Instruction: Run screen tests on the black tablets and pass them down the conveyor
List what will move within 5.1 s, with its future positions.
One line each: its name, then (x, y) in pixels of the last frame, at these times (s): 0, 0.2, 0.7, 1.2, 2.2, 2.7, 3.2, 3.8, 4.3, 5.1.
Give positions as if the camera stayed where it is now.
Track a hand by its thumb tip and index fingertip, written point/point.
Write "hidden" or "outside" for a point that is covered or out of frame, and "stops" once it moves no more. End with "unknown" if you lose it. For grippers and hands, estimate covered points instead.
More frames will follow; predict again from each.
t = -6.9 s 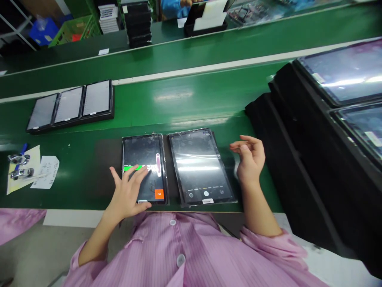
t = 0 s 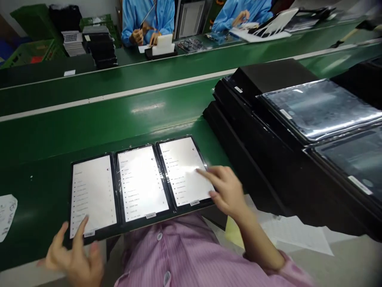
left hand: (98, 239)/(83, 217) (126, 215)/(117, 195) (148, 217)/(135, 192) (98, 218)/(69, 205) (91, 218)/(73, 209) (78, 214)/(67, 201) (73, 222)/(63, 209) (120, 211)/(105, 204) (92, 210)/(91, 217) (107, 187)/(97, 181)
right hand: (207, 192)/(196, 172) (180, 200)/(170, 184) (215, 196)/(205, 170) (191, 191)/(183, 176) unknown

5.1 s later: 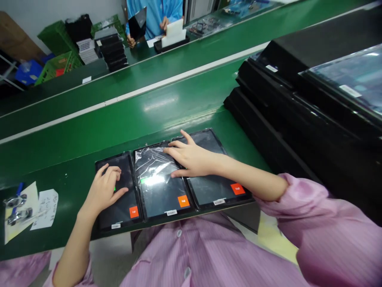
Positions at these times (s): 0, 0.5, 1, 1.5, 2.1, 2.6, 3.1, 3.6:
left hand: (128, 185)/(118, 179) (121, 186)/(117, 176) (117, 171)/(118, 162) (119, 178)/(112, 174) (130, 144)/(127, 156) (165, 139)/(159, 149) (168, 133)/(165, 142) (163, 147)/(164, 135)
right hand: (168, 172)/(162, 148) (190, 153)/(180, 138) (202, 145)/(198, 139) (173, 158)/(164, 142) (232, 116)/(214, 122) (213, 119)/(199, 128) (211, 120)/(202, 132) (206, 128)/(202, 132)

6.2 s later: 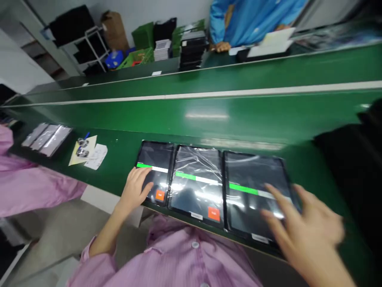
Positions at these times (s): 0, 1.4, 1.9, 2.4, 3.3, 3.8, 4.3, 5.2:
black tablet in wrinkled plastic film: (197, 183) (197, 183) (197, 183) (197, 183) (199, 186) (199, 189) (198, 192) (197, 185)
left hand: (150, 181)/(151, 169) (173, 154)/(169, 144) (176, 160)/(171, 143) (174, 154)/(170, 144) (210, 163)/(215, 154) (210, 163)/(222, 168) (209, 168)/(222, 167) (123, 173)/(118, 160)
right hand: (260, 209)/(257, 189) (305, 192)/(297, 184) unknown

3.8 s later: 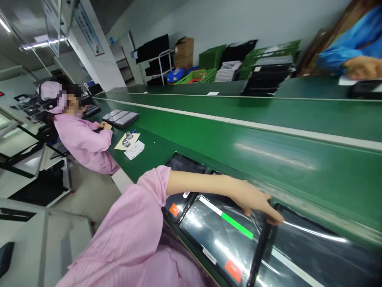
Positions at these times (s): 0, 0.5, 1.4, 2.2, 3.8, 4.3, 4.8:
black tablet in wrinkled plastic film: (224, 227) (221, 229) (223, 219) stops
left hand: (251, 208)/(267, 223) (247, 213)/(267, 222) (152, 170)/(150, 159) (146, 176)/(148, 167) (210, 174)/(209, 166) (211, 172)/(212, 170) (263, 203)/(270, 200)

